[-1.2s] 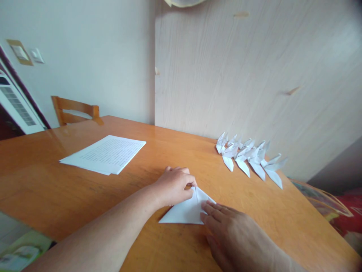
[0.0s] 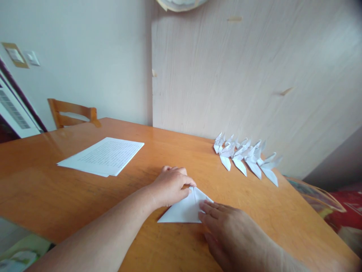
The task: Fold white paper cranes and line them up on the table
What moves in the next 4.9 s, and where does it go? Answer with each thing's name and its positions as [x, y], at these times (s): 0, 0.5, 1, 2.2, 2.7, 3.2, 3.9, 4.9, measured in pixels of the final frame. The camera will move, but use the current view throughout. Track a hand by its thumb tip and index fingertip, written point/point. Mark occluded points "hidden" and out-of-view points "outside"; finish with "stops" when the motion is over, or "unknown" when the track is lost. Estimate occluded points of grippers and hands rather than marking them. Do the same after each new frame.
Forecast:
folded white paper triangle: [190, 208] [190, 208] [190, 208] [197, 205] [197, 205] [202, 209] stops
left hand: [188, 189]/[196, 188] [188, 189]/[196, 189] [188, 189]/[194, 189] [204, 203]/[192, 196] [203, 207]/[193, 197] [201, 211]/[192, 197] [201, 211]/[191, 197] [200, 209]/[191, 188]
right hand: [208, 233]/[201, 227] [208, 232]/[200, 226] [209, 232]/[199, 226] [210, 234]/[197, 220] [214, 231]/[200, 221] [213, 184]/[211, 188] [203, 190]/[204, 197] [198, 189]/[202, 193]

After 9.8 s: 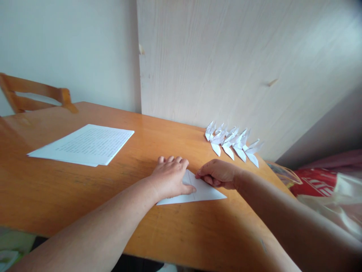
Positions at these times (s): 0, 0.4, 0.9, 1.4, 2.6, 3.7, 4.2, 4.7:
left hand: [196, 191]/[186, 173] [196, 191]/[185, 173] [196, 192]/[186, 172] [196, 191]/[187, 173] [195, 190]/[189, 173] [196, 191]/[189, 173] [181, 160]/[181, 165] [189, 178]/[180, 172]
right hand: [199, 176]/[207, 180] [192, 171]/[202, 175] [190, 170]/[198, 172] [193, 173]/[201, 176] [225, 192]/[230, 200] [229, 197]/[233, 204] [220, 168]/[219, 174] [204, 168]/[204, 175]

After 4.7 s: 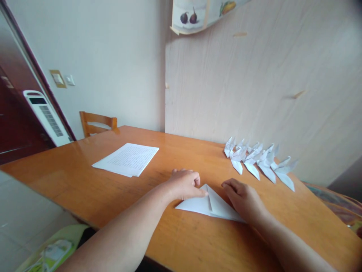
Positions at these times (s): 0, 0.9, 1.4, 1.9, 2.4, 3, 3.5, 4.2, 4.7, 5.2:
folded white paper triangle: [210, 204] [205, 201] [205, 201] [212, 205] [220, 195] [228, 182] [225, 184] [221, 185] [212, 175] [216, 170]
left hand: [208, 194]/[199, 188] [206, 190]/[201, 190] [205, 188]/[202, 179] [213, 185]/[208, 186] [208, 182]/[206, 185] [206, 170]/[208, 163] [218, 181]/[210, 161] [215, 180]/[214, 165] [211, 176]/[212, 168] [215, 176]/[214, 171]
right hand: [224, 185]/[224, 193] [213, 200]/[216, 196] [213, 199]/[215, 191] [216, 187]/[219, 197] [227, 178]/[228, 187] [236, 173]/[229, 179] [229, 177]/[223, 181] [228, 176]/[226, 178] [220, 182]/[228, 168] [217, 185]/[224, 164]

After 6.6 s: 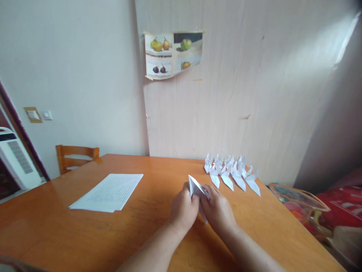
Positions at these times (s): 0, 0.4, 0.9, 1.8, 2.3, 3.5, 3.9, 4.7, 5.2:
folded white paper triangle: [198, 192] [198, 196] [202, 201] [206, 193] [201, 192] [194, 188] [196, 191] [203, 193] [203, 195]
left hand: [193, 194]/[194, 191] [196, 194]/[195, 190] [194, 198]/[194, 188] [193, 193]/[192, 184] [196, 189]/[195, 184] [191, 185]/[197, 187] [190, 184]/[196, 187] [192, 183]/[194, 184] [194, 186]/[198, 184]
right hand: [203, 195]/[199, 189] [200, 195]/[199, 196] [207, 197]/[205, 197] [211, 186]/[208, 184] [206, 189]/[202, 186] [207, 187]/[201, 184] [208, 189]/[206, 189] [210, 191]/[209, 189] [206, 192]/[208, 190]

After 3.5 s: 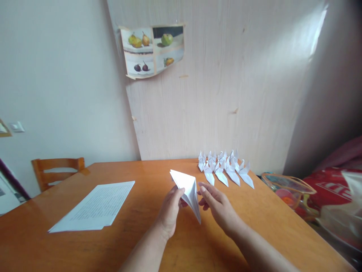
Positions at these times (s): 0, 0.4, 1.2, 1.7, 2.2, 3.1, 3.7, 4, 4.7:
folded white paper triangle: [188, 191] [191, 194] [197, 195] [198, 198] [200, 199] [194, 201] [195, 203] [194, 202] [202, 200]
left hand: [184, 188]/[191, 189] [184, 188]/[190, 190] [185, 186]/[187, 187] [188, 189]/[192, 186] [192, 193]/[192, 194] [187, 192]/[189, 189] [186, 192]/[182, 185] [186, 191]/[182, 189] [199, 200]/[197, 186]
right hand: [201, 188]/[196, 186] [202, 190]/[201, 189] [205, 192]/[204, 189] [201, 194]/[203, 190] [202, 202]/[196, 207] [202, 193]/[199, 199] [201, 198]/[204, 196] [201, 197]/[201, 205] [205, 188]/[202, 196]

